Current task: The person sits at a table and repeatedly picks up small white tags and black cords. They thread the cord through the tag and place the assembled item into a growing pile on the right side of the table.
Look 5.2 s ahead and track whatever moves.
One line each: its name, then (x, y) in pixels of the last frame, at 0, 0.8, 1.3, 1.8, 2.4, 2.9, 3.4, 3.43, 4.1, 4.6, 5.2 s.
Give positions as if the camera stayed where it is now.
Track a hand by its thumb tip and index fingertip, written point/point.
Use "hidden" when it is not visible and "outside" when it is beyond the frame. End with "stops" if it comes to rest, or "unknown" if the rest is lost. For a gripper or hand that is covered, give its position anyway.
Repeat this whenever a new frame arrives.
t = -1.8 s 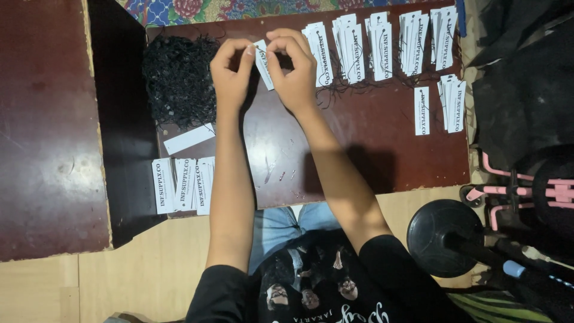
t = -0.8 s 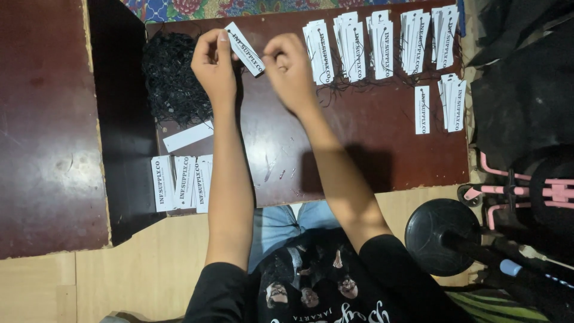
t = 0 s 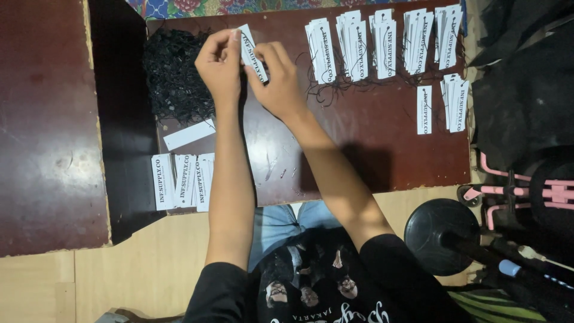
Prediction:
white printed tag: (253, 54) (264, 38) (254, 44) (267, 23) (428, 112) (427, 114) (422, 111) stops
thin black cord: hidden hidden hidden hidden hidden hidden hidden hidden (242, 67) (264, 54) (271, 71)
left hand: (236, 34)/(237, 34) (230, 36)/(228, 26) (227, 34)/(221, 22) (231, 37)/(232, 33) (233, 35)/(238, 36) (233, 34)/(239, 37) (231, 33)/(237, 33) (230, 32)/(236, 33) (194, 40)/(224, 34) (246, 38)/(262, 66) (243, 38)/(245, 36)
right hand: (252, 66)/(254, 56) (274, 45)/(273, 49) (267, 55)/(269, 58) (276, 46)/(278, 43) (420, 122)/(428, 118) (420, 119)/(430, 117) (427, 111)/(431, 112) (425, 110)/(429, 110) (253, 72)/(253, 67) (273, 51)/(267, 51) (286, 51)/(282, 50)

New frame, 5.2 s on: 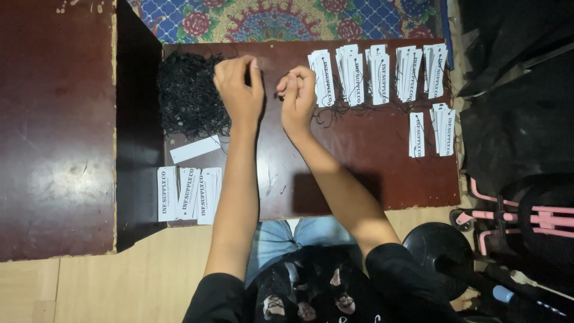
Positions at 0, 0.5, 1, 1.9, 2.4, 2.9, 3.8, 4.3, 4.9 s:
white printed tag: (196, 149) (196, 149) (196, 149) (187, 155) (171, 128) (290, 73) (290, 65) (294, 89) (286, 86)
thin black cord: (278, 94) (278, 77) (263, 85) (275, 79) (272, 77) (277, 75) (275, 75) (282, 72) (280, 73)
left hand: (255, 64)/(256, 62) (270, 64)/(270, 88) (200, 65)/(210, 72) (274, 74)/(277, 68) (269, 71)/(274, 64) (271, 69)/(276, 66) (273, 70)/(275, 67) (278, 74)/(282, 70) (282, 77)/(285, 74)
right hand: (293, 77)/(289, 76) (288, 74)/(286, 72) (284, 77)/(280, 76) (212, 142)/(208, 154) (194, 129)/(198, 132) (295, 83)/(302, 64) (302, 72)/(307, 70) (292, 74)/(298, 61) (287, 77)/(284, 73)

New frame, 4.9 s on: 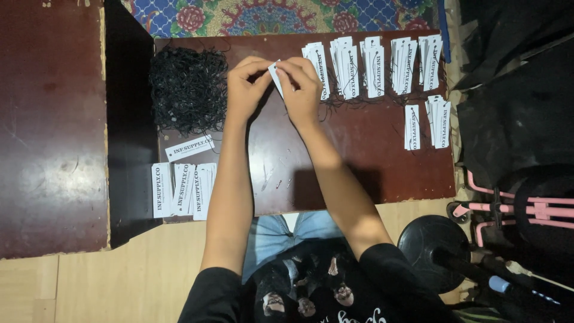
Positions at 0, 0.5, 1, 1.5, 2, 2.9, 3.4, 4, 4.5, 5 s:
white printed tag: (279, 79) (283, 79) (275, 75) (263, 65) (297, 77) (413, 116) (412, 126) stops
thin black cord: (273, 66) (277, 70) (265, 59) (247, 53) hidden hidden hidden hidden hidden hidden
thin black cord: hidden hidden hidden hidden hidden hidden (240, 79) (242, 98) (266, 92) (258, 92)
left hand: (275, 69)/(278, 66) (275, 72)/(282, 74) (258, 59)/(261, 62) (243, 54)/(248, 54) (244, 55)/(252, 61) (272, 72)/(271, 83) (228, 86)/(238, 84) (220, 92)/(236, 102) (258, 88)/(262, 83) (247, 79)/(241, 65)
right hand: (280, 70)/(276, 65) (284, 71)/(283, 70) (296, 82)/(288, 83) (280, 79)/(278, 76) (298, 92)/(303, 82) (404, 123)/(413, 119) (280, 117)/(277, 108) (247, 99)/(247, 97) (281, 86)/(280, 83) (268, 100)/(270, 101)

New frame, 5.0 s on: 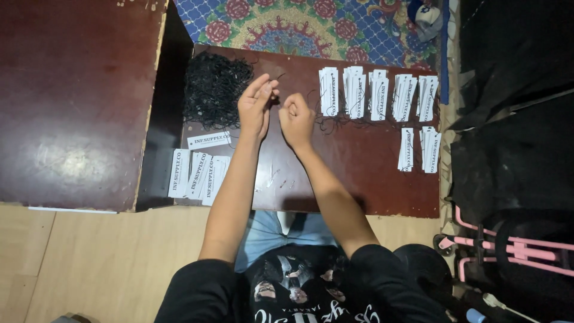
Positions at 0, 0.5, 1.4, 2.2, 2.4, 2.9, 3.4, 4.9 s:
white printed tag: (209, 140) (209, 140) (209, 140) (199, 142) (195, 140) stops
thin black cord: (278, 99) (274, 91) (290, 112) (288, 130) stops
left hand: (271, 87)/(267, 75) (261, 84)/(260, 74) (295, 100)/(297, 99) (286, 92)/(287, 94) stops
right hand: (286, 107)/(287, 108) (285, 117)/(286, 121) (211, 142)/(211, 138) (215, 140)/(200, 128) (214, 140)/(197, 127) (202, 137)/(201, 129) (211, 131)/(201, 128) (209, 131)/(204, 132)

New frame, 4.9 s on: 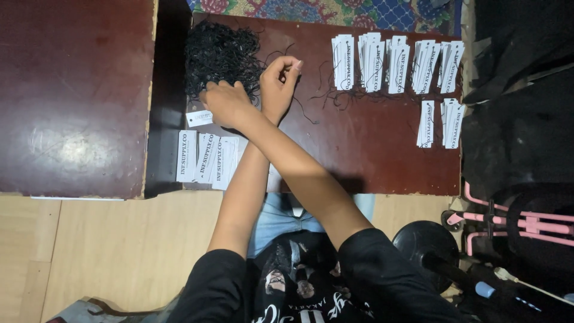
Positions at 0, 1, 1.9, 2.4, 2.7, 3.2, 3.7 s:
white printed tag: (201, 118) (303, 59) (317, 69) (317, 71) (318, 74) (315, 79) (308, 81)
thin black cord: (301, 105) (302, 101) (306, 102) (308, 103) (309, 102) (309, 100) (304, 67)
right hand: (215, 110)/(210, 111) (303, 63)/(302, 57) (327, 73)/(316, 64) (319, 75)/(313, 63) (318, 74)/(313, 66) (313, 75)/(314, 69) (323, 79)/(321, 83)

